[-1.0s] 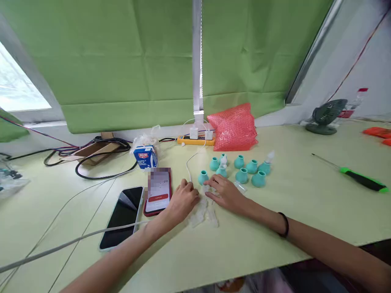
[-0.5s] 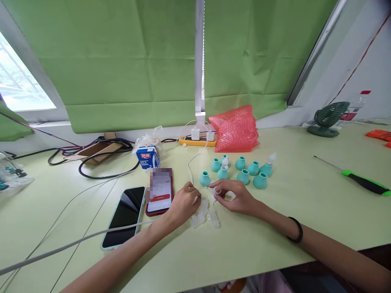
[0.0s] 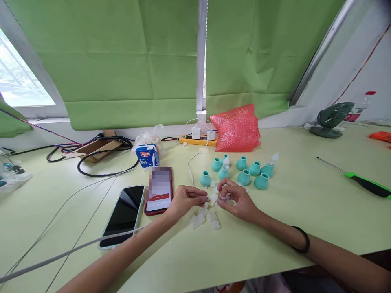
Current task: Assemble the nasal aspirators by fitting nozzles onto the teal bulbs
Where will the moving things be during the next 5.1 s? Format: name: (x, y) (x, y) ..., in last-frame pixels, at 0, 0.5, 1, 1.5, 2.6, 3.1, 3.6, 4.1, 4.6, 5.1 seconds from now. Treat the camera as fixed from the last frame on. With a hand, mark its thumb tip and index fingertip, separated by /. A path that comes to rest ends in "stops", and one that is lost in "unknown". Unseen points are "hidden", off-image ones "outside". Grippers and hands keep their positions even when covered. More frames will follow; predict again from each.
clear plastic nozzle body: (224, 197) (222, 198) (221, 201) (219, 200) (215, 199) (216, 198) (218, 197) (215, 199) (214, 203) (202, 185)
left hand: (210, 200)/(210, 196) (211, 200)/(211, 197) (214, 202)/(213, 198) (214, 202)/(212, 199) (209, 199)/(212, 200) (208, 198)/(216, 194) (207, 207)/(218, 193) (208, 195)/(215, 193) (216, 204)/(216, 201) (201, 184)/(202, 185)
right hand: (217, 202)/(225, 203) (215, 198)/(211, 192) (215, 205)/(214, 198) (214, 206)/(208, 196) (216, 204)/(212, 197) (215, 203)/(213, 194) (217, 203)/(215, 193) (217, 207)/(216, 197) (217, 210)/(214, 201) (205, 184)/(204, 165)

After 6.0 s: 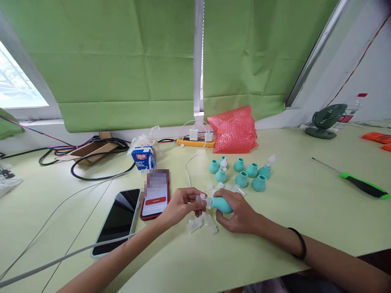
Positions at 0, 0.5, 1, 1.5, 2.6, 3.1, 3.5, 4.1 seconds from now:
teal bulb: (222, 205) (223, 211) (224, 206) (236, 188) (233, 196) (229, 201) stops
clear plastic nozzle body: (206, 201) (206, 207) (210, 203) (228, 177) (217, 197) (213, 198) stops
left hand: (210, 203)/(209, 200) (213, 212)/(216, 208) (212, 207)/(215, 193) (217, 204)/(210, 198) (209, 203)/(208, 196) (206, 200)/(207, 195) (208, 206)/(206, 205) (209, 206)/(206, 205)
right hand: (219, 210)/(213, 201) (217, 214)/(213, 212) (214, 216)/(215, 212) (229, 183)/(228, 186) (223, 204)/(217, 194) (219, 206)/(214, 195) (218, 210)/(213, 199) (217, 209)/(213, 199)

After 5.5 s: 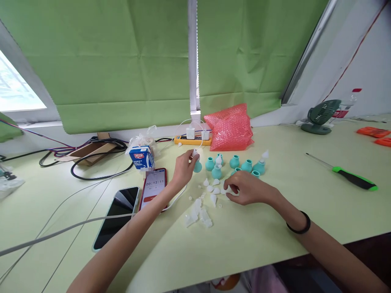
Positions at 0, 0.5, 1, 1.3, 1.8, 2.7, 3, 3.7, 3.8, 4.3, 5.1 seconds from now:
clear plastic nozzle body: (231, 190) (228, 193) (213, 189) (213, 186) (206, 195) (206, 196) (206, 197) (209, 195) (209, 195) (207, 197) (204, 201)
left hand: (198, 155)/(199, 157) (202, 166)/(200, 152) (202, 195)/(203, 199) (203, 193)/(206, 195) (204, 200)/(204, 197) (200, 199)/(203, 197) (201, 201)/(203, 200) (199, 206)/(207, 200) (199, 206)/(206, 200) (200, 199)/(191, 188) (210, 211)/(207, 204)
right hand: (230, 194)/(229, 194) (230, 197)/(231, 196) (215, 188)/(219, 187) (214, 185)/(218, 185) (209, 194)/(216, 197) (207, 193)/(214, 199) (207, 193)/(213, 199) (208, 189)/(210, 198) (208, 189)/(211, 197) (208, 194)/(214, 199) (209, 203)/(217, 203)

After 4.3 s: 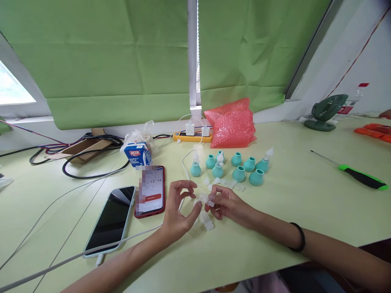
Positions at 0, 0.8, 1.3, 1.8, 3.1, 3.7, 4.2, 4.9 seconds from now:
teal bulb: (256, 178) (256, 178) (256, 178) (256, 178) (256, 178) (256, 178) (265, 177) (213, 215)
clear plastic nozzle body: (208, 200) (206, 205) (208, 203) (208, 205) (208, 207) (193, 207) (190, 204) (198, 212)
left hand: (200, 202)/(191, 189) (212, 214)/(208, 206) (211, 215)/(210, 199) (212, 213)/(209, 203) (210, 212)/(213, 205) (195, 201)/(199, 195) (195, 206)/(197, 201) (200, 214)/(201, 215)
right hand: (209, 196)/(215, 200) (211, 205)/(219, 205) (212, 200)/(221, 203) (211, 200)/(221, 203) (210, 202)/(220, 206) (260, 176)/(267, 164) (267, 180)/(276, 179) (211, 216)/(206, 211)

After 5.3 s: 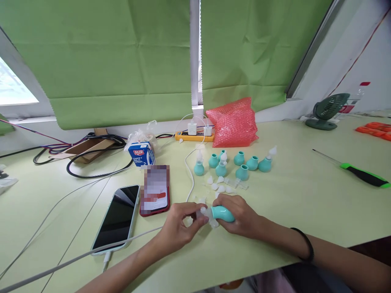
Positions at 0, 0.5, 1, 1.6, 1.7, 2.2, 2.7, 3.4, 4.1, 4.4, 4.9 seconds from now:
teal bulb: (222, 214) (224, 215) (225, 221) (233, 193) (239, 187) (244, 187) (235, 196) (230, 201) (231, 202) (242, 196) (262, 175)
clear plastic nozzle body: (206, 212) (208, 217) (213, 226) (219, 189) (226, 181) (232, 180) (222, 192) (218, 196) (218, 199) (234, 187) (267, 168)
white silicone nozzle tip: hidden hidden hidden hidden hidden hidden (208, 185) (210, 190) (211, 196) (229, 181) (271, 162)
left hand: (209, 219)/(210, 216) (206, 226)/(215, 217) (207, 234)/(221, 226) (196, 206)/(199, 201) (200, 203)/(203, 199) (218, 193)/(220, 194) (207, 186)/(205, 184) (211, 191)/(208, 188) (214, 197)/(210, 196) (215, 193)/(215, 183) (214, 194)/(218, 191)
right hand: (218, 214)/(214, 212) (215, 225)/(214, 219) (217, 239)/(212, 226) (218, 198)/(220, 194) (224, 189)/(224, 187) (230, 186)/(229, 185) (221, 200)/(218, 194) (219, 202)/(216, 194) (220, 206)/(216, 202) (232, 195)/(229, 191) (264, 172)/(266, 166)

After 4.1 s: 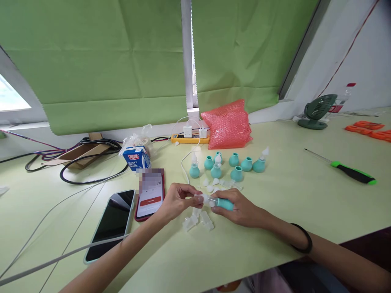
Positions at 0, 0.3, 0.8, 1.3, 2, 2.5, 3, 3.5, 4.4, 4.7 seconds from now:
teal bulb: (225, 204) (234, 198) (256, 176) stops
clear plastic nozzle body: (211, 202) (227, 189) (260, 169) stops
white silicone nozzle tip: (204, 199) (222, 184) (263, 163) stops
clear plastic nozzle body: (231, 185) (231, 185) (231, 185) (231, 185) (230, 185) (226, 184) (208, 202) (205, 205) stops
left hand: (207, 200)/(204, 199) (207, 196)/(209, 186) (209, 197)/(213, 193) (204, 196)/(204, 196) (202, 202)/(206, 199) (201, 206)/(202, 203) (204, 210)/(202, 204) (201, 209)/(200, 202) (199, 217)/(206, 195) (200, 217)/(209, 199)
right hand: (213, 209)/(210, 205) (225, 197)/(222, 193) (258, 173)/(259, 167) (257, 181)/(256, 175) (225, 185)/(226, 185) (227, 186)/(226, 185) (206, 201)/(208, 208) (207, 205)/(207, 208) (209, 202)/(205, 208) (211, 204)/(205, 211)

